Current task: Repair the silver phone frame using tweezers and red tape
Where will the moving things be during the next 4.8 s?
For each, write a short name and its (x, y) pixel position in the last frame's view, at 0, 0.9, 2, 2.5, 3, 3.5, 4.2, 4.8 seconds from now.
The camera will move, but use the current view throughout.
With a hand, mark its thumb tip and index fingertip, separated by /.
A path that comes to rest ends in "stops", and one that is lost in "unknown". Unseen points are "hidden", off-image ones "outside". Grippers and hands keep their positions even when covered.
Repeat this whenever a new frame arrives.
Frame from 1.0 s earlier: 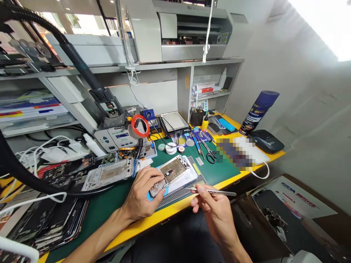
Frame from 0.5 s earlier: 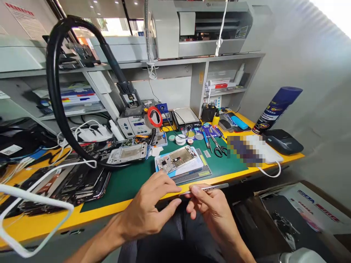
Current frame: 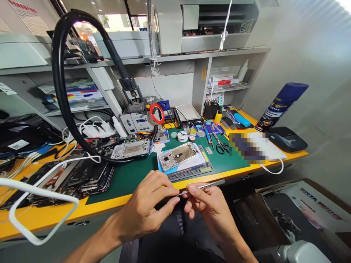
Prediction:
metal tweezers: (202, 188) (204, 186) (230, 159) (230, 159) (231, 159) (229, 160) (187, 128) (184, 142)
left hand: (176, 195)/(182, 197) (164, 197)/(170, 202) (112, 207)/(112, 196) (134, 156)/(134, 145) unknown
right hand: (189, 187)/(185, 191) (192, 184)/(187, 189) (231, 159)/(229, 154) unknown

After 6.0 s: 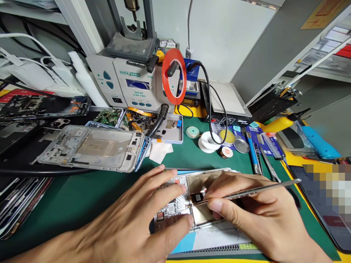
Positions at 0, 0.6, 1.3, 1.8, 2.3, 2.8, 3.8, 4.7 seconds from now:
metal tweezers: (244, 193) (244, 193) (243, 194) (245, 196) (246, 197) (247, 197) (249, 201) (247, 198)
left hand: (161, 230)/(190, 220) (154, 233)/(191, 220) (160, 220)/(193, 214) (160, 221)/(192, 216) (158, 224)/(192, 216) stops
right hand: (209, 203)/(213, 217) (209, 200)/(209, 208) (208, 203)/(210, 212) (208, 206)/(210, 213) (208, 208)/(209, 216) (208, 208)/(208, 214) (208, 212)/(207, 217) (207, 209)/(207, 214)

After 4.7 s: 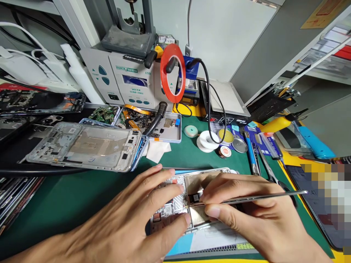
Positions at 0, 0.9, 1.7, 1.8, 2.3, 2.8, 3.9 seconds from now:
metal tweezers: (247, 199) (246, 197) (245, 196) (245, 196) (244, 197) (234, 175) (206, 163)
left hand: (154, 224)/(188, 217) (159, 230)/(188, 220) (154, 231)/(191, 218) (155, 232)/(191, 219) (159, 237)/(191, 217) (163, 244)/(189, 221) (159, 239)/(186, 225)
right hand: (206, 210)/(205, 215) (207, 207)/(208, 214) (208, 204)/(209, 218) (208, 205)/(209, 219) (210, 204)/(209, 215) (206, 194)/(207, 208) (183, 168)/(199, 185)

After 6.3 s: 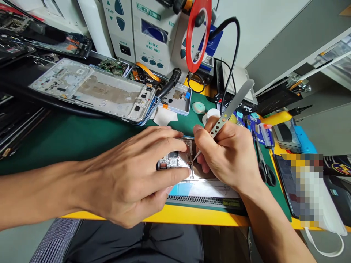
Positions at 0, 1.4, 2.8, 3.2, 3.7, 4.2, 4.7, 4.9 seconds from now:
metal tweezers: (222, 121) (222, 125) (221, 126) (222, 126) (222, 126) (222, 127) stops
right hand: (199, 126)/(205, 152) (197, 126)/(206, 154) (192, 128)/(205, 153) (193, 126)/(206, 153) (195, 125)/(207, 152) (194, 127)/(208, 156) (194, 127)/(210, 153) (192, 130)/(207, 154)

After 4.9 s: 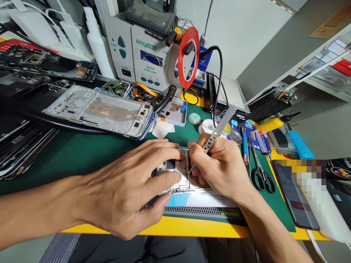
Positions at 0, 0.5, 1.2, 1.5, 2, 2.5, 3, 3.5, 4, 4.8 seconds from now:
metal tweezers: (211, 140) (211, 142) (217, 151) (219, 155) (223, 158) (227, 161) (226, 170) (230, 184) (232, 182) (278, 141)
left hand: (158, 195)/(181, 183) (159, 194)/(181, 182) (164, 181)/(180, 176) (156, 185)/(164, 192) (158, 192)/(164, 198) (163, 190)/(167, 182) (159, 192)/(167, 183) (160, 191)/(166, 186) (159, 192)/(163, 185) (162, 193)/(175, 156)
right hand: (187, 142)/(201, 165) (186, 145)/(202, 167) (191, 156)/(197, 182) (191, 162)/(197, 180) unknown

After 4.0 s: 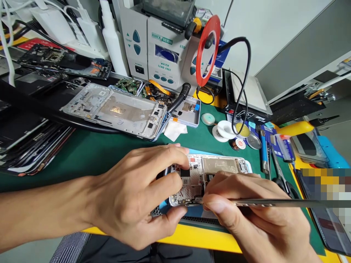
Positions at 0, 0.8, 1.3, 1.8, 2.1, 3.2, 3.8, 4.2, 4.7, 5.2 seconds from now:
silver phone frame: (207, 179) (211, 178) (218, 186) (225, 188) (222, 189) (219, 185) (222, 186) (221, 182) (223, 185) (223, 186)
metal tweezers: (267, 202) (335, 157) outside outside outside outside (217, 261) (213, 253) (223, 247) (231, 251)
left hand: (173, 200)/(179, 193) (178, 202)/(192, 163) (173, 202)/(200, 177) (175, 201)/(209, 185) (173, 202)/(206, 183) (177, 200)/(207, 172) (175, 203)/(207, 172) (174, 199)/(202, 169) (170, 198)/(209, 173) (172, 199)/(206, 174)
right hand: (205, 204)/(209, 218) (284, 148)/(258, 151) (231, 239)/(242, 231) (219, 235)/(224, 236) (214, 230)/(220, 231) (193, 225)/(191, 223) (191, 227)/(191, 224) (195, 227)/(192, 221) (203, 214)/(199, 203) (212, 220)/(204, 208)

